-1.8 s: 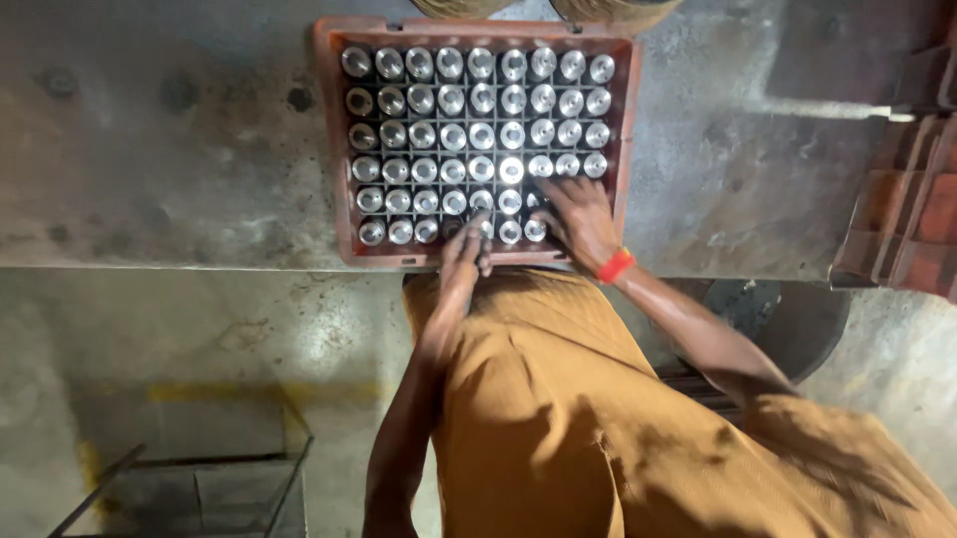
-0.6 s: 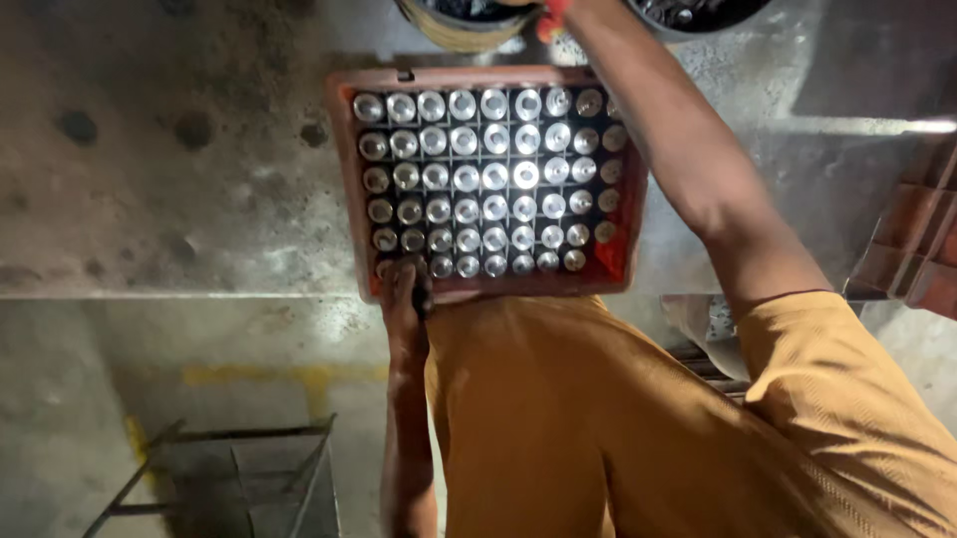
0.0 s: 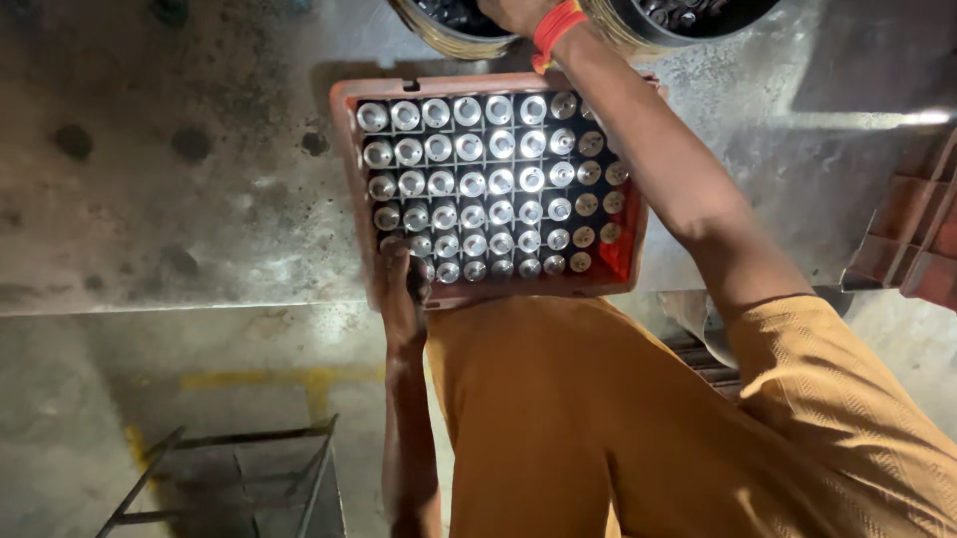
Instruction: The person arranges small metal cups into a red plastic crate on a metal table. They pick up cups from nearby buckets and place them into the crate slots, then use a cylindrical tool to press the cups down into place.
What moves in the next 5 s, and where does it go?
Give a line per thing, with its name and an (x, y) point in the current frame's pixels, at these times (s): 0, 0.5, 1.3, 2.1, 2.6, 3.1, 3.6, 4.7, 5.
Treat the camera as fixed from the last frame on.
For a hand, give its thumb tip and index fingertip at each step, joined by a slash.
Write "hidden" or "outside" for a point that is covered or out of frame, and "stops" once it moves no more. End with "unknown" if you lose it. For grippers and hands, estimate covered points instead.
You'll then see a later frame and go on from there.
handful of small black caps: (417, 276) (425, 284) (493, 262) (495, 249) (486, 249) (493, 242) (485, 246) (503, 268) (516, 273)
left hand: (402, 251)/(412, 245) (410, 255)/(420, 239) (493, 230)/(510, 222) (509, 237)/(513, 214) (479, 225)/(488, 224) (499, 218)/(506, 199) (480, 216)/(497, 211) (505, 249)/(515, 243) (530, 257)/(538, 242)

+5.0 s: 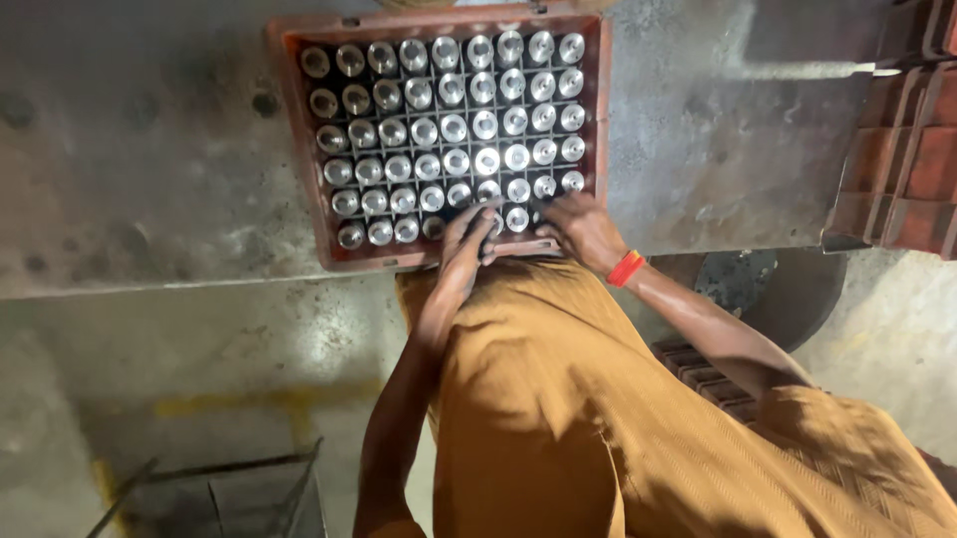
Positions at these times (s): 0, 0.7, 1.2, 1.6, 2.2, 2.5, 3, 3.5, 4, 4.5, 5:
handful of small black caps: (480, 233) (475, 233) (476, 227) (470, 224) (473, 215) (460, 217) (456, 218) (454, 221) (461, 218) (465, 214) (483, 182)
left hand: (492, 214)/(502, 201) (479, 208)/(490, 198) (491, 206)/(497, 197) (467, 199)/(479, 195) (471, 188)/(486, 188) (452, 193)/(466, 195) (438, 195)/(456, 197) (437, 196)/(459, 201) (452, 196)/(468, 193) (455, 188)/(475, 188) (496, 163)/(502, 159)
right hand: (543, 232)/(540, 209) (552, 207)/(539, 187) (548, 176)/(549, 160) (544, 170)/(536, 157) (545, 161)/(544, 147) (573, 107)/(572, 93) (574, 92)/(570, 81) (557, 91)/(569, 95) (569, 117)/(568, 103) (548, 130)/(536, 114) (520, 163)/(515, 145)

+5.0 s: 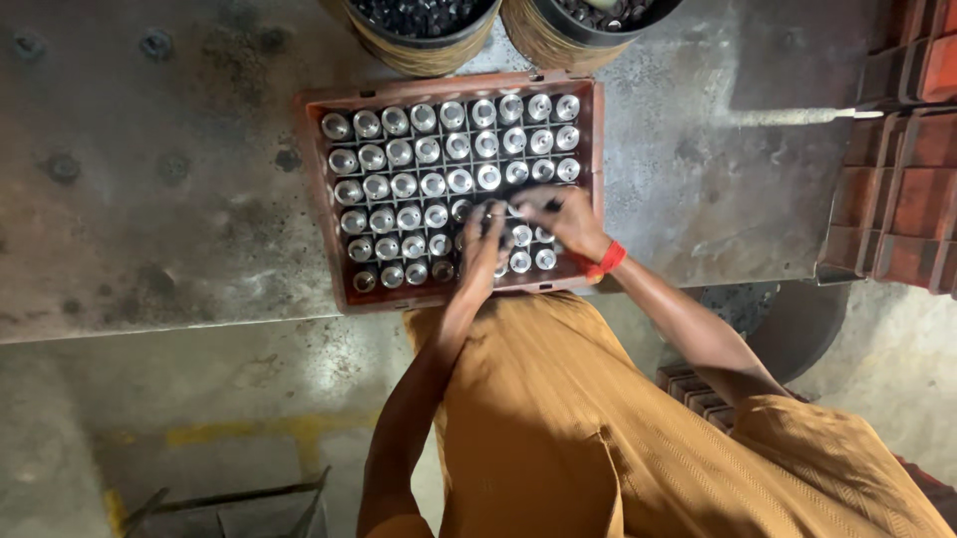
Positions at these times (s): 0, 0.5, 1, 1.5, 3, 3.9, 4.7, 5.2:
left hand: (498, 210)/(504, 205) (470, 209)/(483, 203) (474, 204)/(483, 199) (476, 213)/(488, 201) (468, 221)/(475, 219) (479, 217)/(480, 210) (436, 24)/outside outside
right hand: (521, 210)/(516, 194) (544, 157)/(532, 132) (544, 132)/(544, 115) (525, 153)/(529, 139) (563, 140)/(556, 132) (570, 179)/(557, 166) (609, 169)/(617, 152) (600, 178)/(604, 163)

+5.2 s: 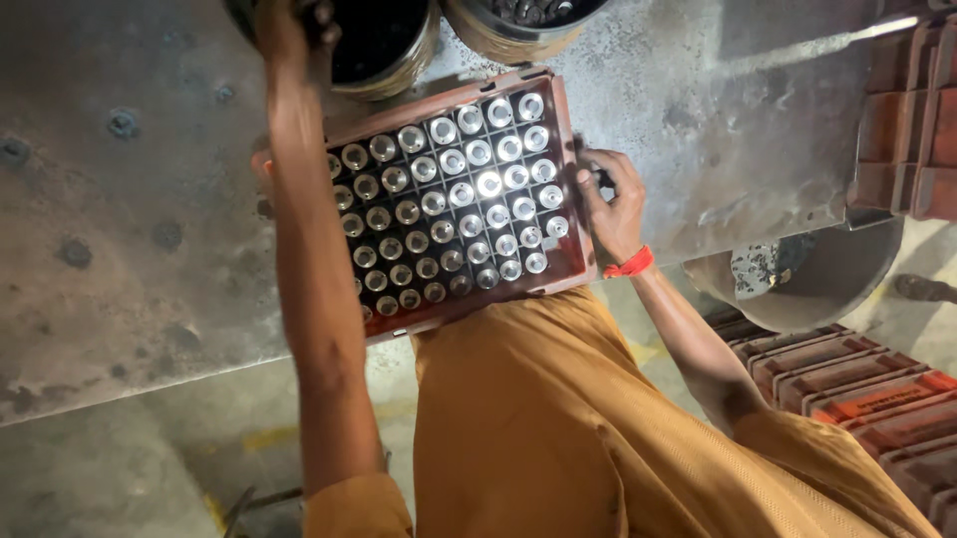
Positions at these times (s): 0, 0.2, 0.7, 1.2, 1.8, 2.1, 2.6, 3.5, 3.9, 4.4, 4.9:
pale cylindrical pressing tool: hidden outside outside outside outside outside outside outside outside outside (537, 199)
handful of small black caps: (311, 21) (352, 116) (486, 284) (466, 279) (488, 275) (470, 278) (461, 275) (612, 100) hidden hidden hidden
left hand: outside (323, 73)/(351, 102) (476, 260)/(488, 259) (456, 256)/(470, 252) (492, 252)/(504, 248) (458, 253)/(477, 256) (448, 252)/(464, 255) (328, 237)/(309, 239) (339, 216)/(322, 217) (345, 205)/(325, 210) (334, 208)/(327, 217)
right hand: (582, 173)/(585, 156) (551, 192)/(552, 172) (510, 264)/(506, 245) (558, 202)/(547, 184) (533, 251)/(531, 235) (570, 229)/(559, 208) (560, 227)/(555, 214) (647, 81)/(609, 71) outside outside (576, 197)/(556, 161)

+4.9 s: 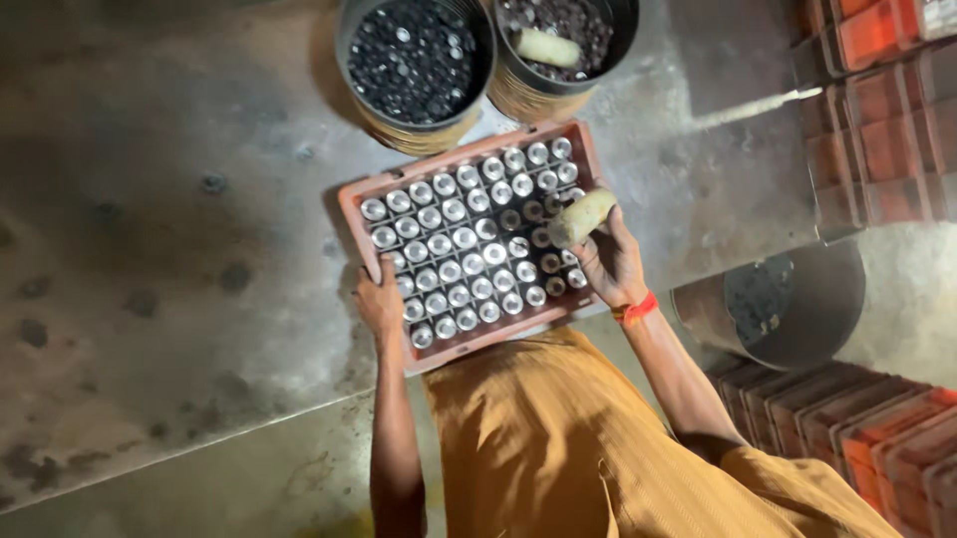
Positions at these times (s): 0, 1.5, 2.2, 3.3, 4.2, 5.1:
pale cylindrical pressing tool: (582, 217) (619, 230) (610, 156) (554, 140) (590, 183) (569, 271)
right hand: (618, 207)/(593, 186) (610, 244)/(631, 221) (606, 165)/(621, 141) (543, 151)/(559, 112) (588, 189)/(608, 158) (560, 289)/(560, 262)

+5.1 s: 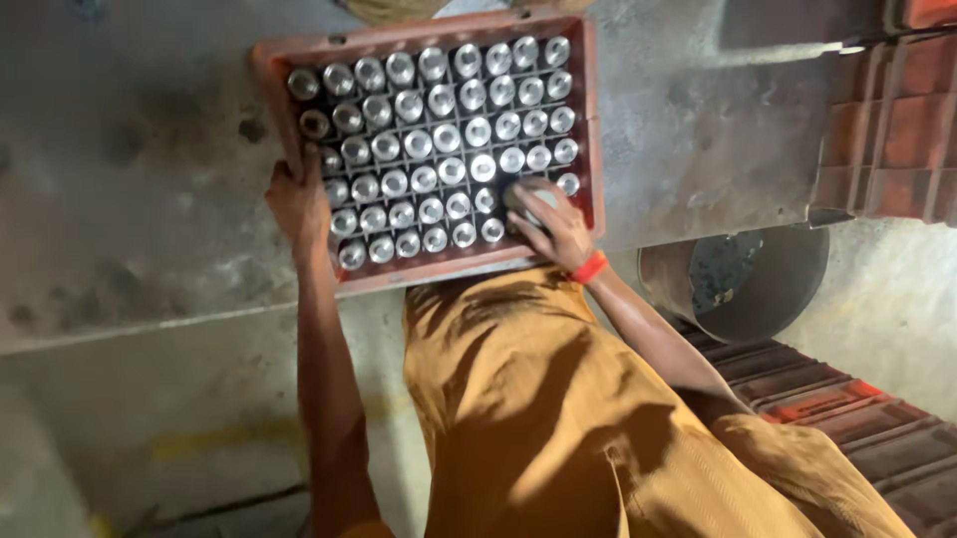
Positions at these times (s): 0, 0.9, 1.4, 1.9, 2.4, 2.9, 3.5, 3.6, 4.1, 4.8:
pale cylindrical pressing tool: (534, 200) (564, 222) (503, 205) (490, 232) (490, 158) (473, 127) (478, 80) (497, 77) (469, 42) (402, 53)
left hand: (314, 145)/(304, 167) (312, 154)/(291, 157) (326, 234)/(288, 231) (305, 246)/(304, 241) (301, 252)/(300, 247) (308, 249)/(298, 251) (308, 246)/(296, 248) (307, 247)/(298, 249) (308, 246)/(301, 245) (315, 247)/(308, 244)
right hand: (519, 221)/(526, 189) (557, 233)/(570, 207) (494, 227)/(489, 195) (492, 252)/(498, 261) (477, 179)/(487, 146) (456, 157)/(448, 124) (457, 107)/(462, 68) (496, 91)/(519, 43) (457, 61)/(469, 16) (403, 75)/(408, 28)

